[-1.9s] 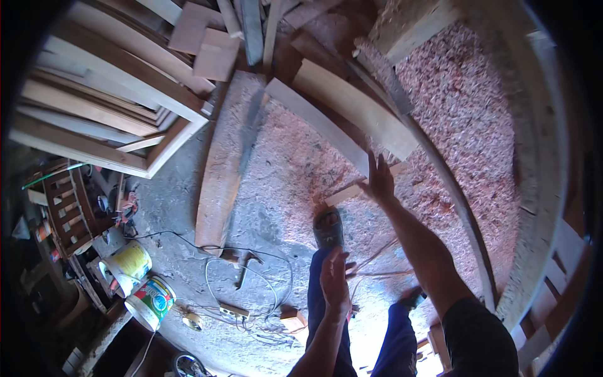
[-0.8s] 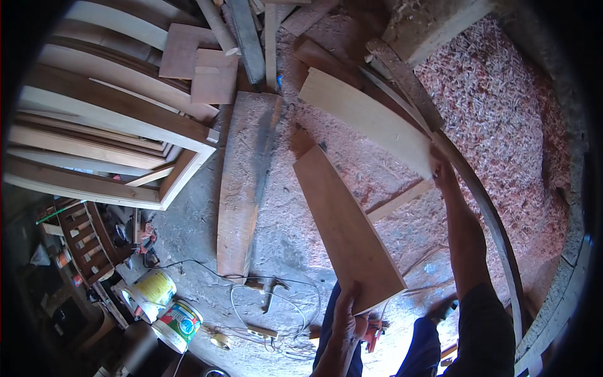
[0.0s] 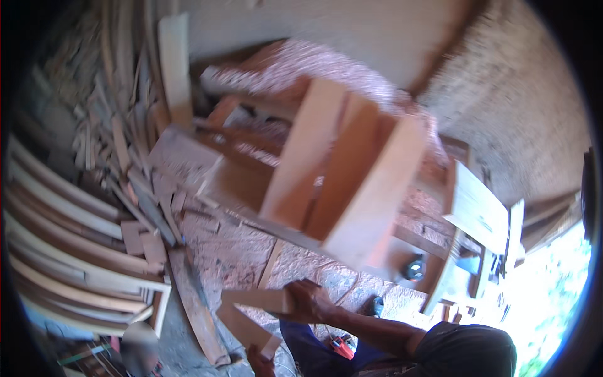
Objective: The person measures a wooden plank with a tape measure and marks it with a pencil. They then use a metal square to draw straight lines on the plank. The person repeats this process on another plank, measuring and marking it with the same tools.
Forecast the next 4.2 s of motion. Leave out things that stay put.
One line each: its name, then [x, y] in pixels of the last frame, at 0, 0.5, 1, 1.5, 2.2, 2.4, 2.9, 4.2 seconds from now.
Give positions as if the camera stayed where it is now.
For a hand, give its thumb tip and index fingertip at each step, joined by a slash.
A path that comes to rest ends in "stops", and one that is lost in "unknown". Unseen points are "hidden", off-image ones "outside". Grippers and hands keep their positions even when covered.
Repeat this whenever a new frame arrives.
pale wooden plank: [247, 330] [282, 367] [276, 350] [324, 355] [407, 289] [412, 287] [423, 316] [423, 281]
pale wooden plank: [256, 300] [512, 276] [507, 259] [467, 267] [488, 278] stops
left hand: [253, 347]/[255, 340] outside/[305, 371] outside/[313, 371] outside/[406, 372] [450, 342]/[442, 330] [442, 322]/[436, 305] [442, 322]/[433, 306] [443, 272]/[428, 289]
right hand: [283, 313]/[287, 290] [510, 298]/[512, 270] [511, 282]/[511, 265] [483, 282]/[490, 270] [491, 321]/[472, 309] [492, 324]/[478, 307] [492, 303]/[480, 300] [477, 280]/[474, 274]

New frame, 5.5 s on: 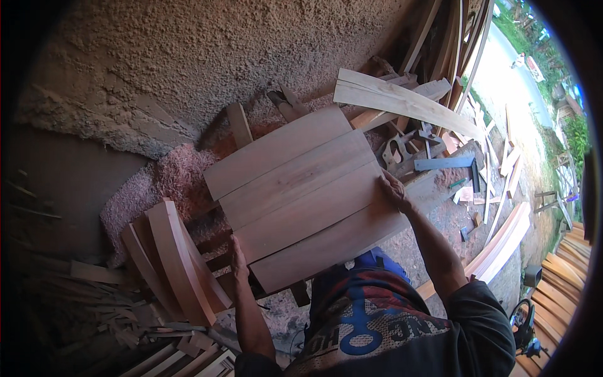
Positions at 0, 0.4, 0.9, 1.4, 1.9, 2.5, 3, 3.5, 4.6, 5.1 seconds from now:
metal try square: [449, 163] [449, 163] [449, 163] [449, 163] [449, 163] [449, 163] [449, 163] [449, 163] [453, 166] [393, 197]
left hand: [233, 240]/[235, 236] [257, 263]/[253, 257] [262, 259]/[260, 256] [264, 259]/[262, 255] [260, 257]/[239, 252] [359, 250]/[344, 208] [351, 251]/[339, 208] [348, 252]/[340, 209] unknown
right hand: [382, 180]/[379, 169] [387, 211]/[387, 196] [388, 203]/[387, 189] [389, 203]/[386, 190] [385, 207]/[383, 190] [380, 207]/[379, 192] [388, 199]/[387, 186] [452, 187]/[446, 182] [475, 180]/[473, 180] [404, 235]/[404, 232]

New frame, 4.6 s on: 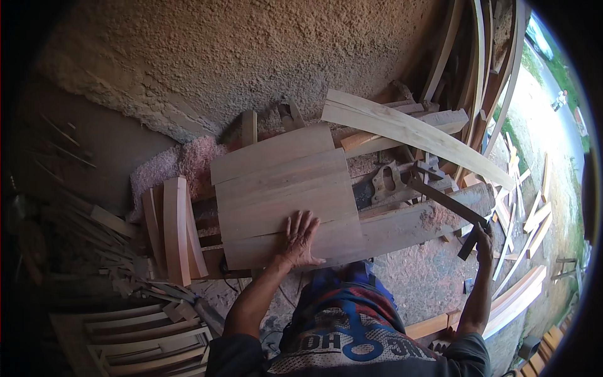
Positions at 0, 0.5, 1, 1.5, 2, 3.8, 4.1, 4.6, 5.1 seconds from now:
metal try square: [452, 204] [357, 216] [333, 215] stops
green pencil: hidden hidden hidden hidden hidden [342, 191] [340, 190] [341, 190] [353, 267]
right hand: [477, 225]/[477, 225] [370, 260]/[371, 257] [341, 257]/[338, 257] [336, 259]/[333, 266] [337, 259]/[329, 268] [340, 185]/[340, 185] [336, 188]/[337, 186] [337, 191]/[337, 189] [351, 268]/[353, 275]

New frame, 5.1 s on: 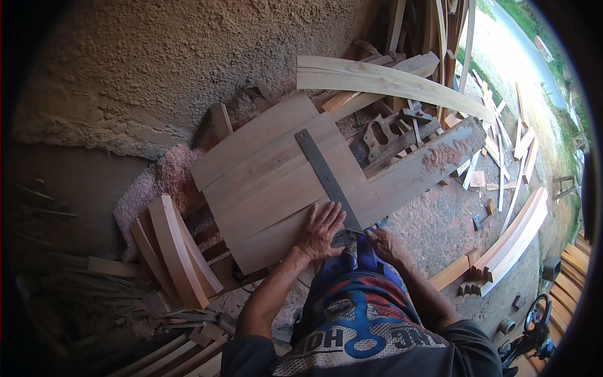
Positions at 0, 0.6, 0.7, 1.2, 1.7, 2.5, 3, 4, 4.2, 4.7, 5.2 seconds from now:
metal try square: [331, 184] [332, 183] [332, 182] [333, 181] [332, 182] [333, 183] [340, 177] [343, 177] stops
green pencil: [370, 233] hidden hidden hidden [343, 156] [364, 212] hidden hidden [392, 200] [346, 148] [391, 232]
left hand: [341, 250]/[342, 212] [346, 248]/[345, 210] [347, 248]/[346, 211] [347, 247]/[346, 211] [343, 248]/[345, 211] [344, 248]/[345, 211] [355, 243]/[353, 205] [358, 242]/[358, 205] stops
right hand: [368, 234]/[371, 241] [362, 223]/[361, 225] [362, 223]/[361, 225] [362, 224]/[362, 227] [341, 156]/[339, 154] [366, 214]/[363, 213] [368, 217]/[368, 220] [373, 215]/[375, 222] [394, 186]/[391, 190] [347, 152]/[344, 148] [388, 231]/[391, 233]

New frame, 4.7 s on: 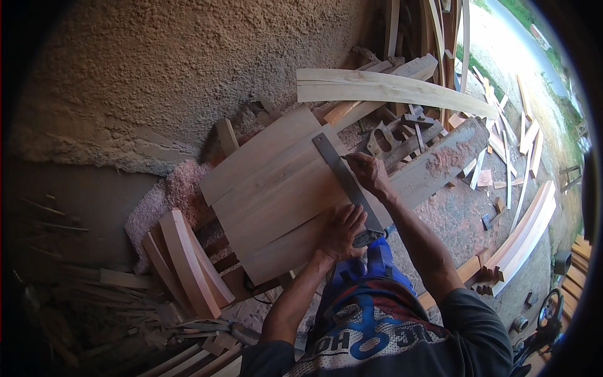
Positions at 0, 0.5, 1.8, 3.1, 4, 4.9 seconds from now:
metal try square: [351, 186] [351, 185] [276, 240] [282, 229] stops
green pencil: [350, 158] [398, 239] [343, 236] [296, 230] stops
left hand: [364, 249]/[364, 214] [366, 249]/[365, 214] [294, 272]/[294, 268] [301, 269]/[304, 267] stops
right hand: [351, 162]/[348, 158] [395, 238]/[398, 240] [334, 233]/[338, 234] [286, 208]/[303, 221] [289, 211]/[307, 220] [289, 213]/[306, 223]

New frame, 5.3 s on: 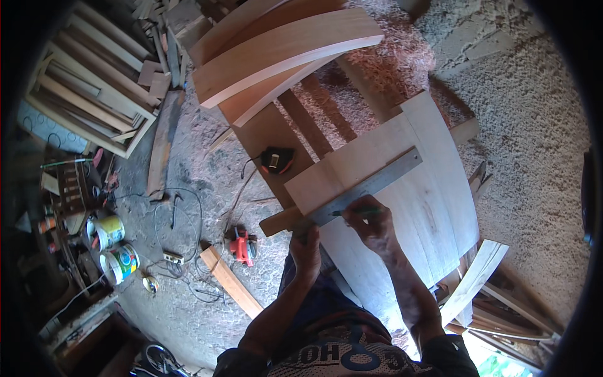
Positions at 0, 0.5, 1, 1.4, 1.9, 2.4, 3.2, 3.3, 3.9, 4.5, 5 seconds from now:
metal try square: [356, 193] [360, 191] [369, 183] [350, 197] [352, 196] [352, 191] [359, 184] [357, 185] [362, 181] [350, 193] [351, 192]
green pencil: [353, 212] [320, 206] [345, 194] [390, 168] [410, 158] [422, 169] [344, 189] [335, 194] [338, 186] [402, 151] [420, 161]
right hand: [345, 216]/[348, 210] [309, 210]/[315, 203] [334, 196]/[338, 196] [377, 170]/[383, 176] [405, 153]/[402, 156] [422, 159]/[418, 163] [339, 186]/[337, 188] [330, 192]/[328, 192] [328, 191]/[331, 192] [392, 154]/[391, 157] [418, 150]/[411, 155]

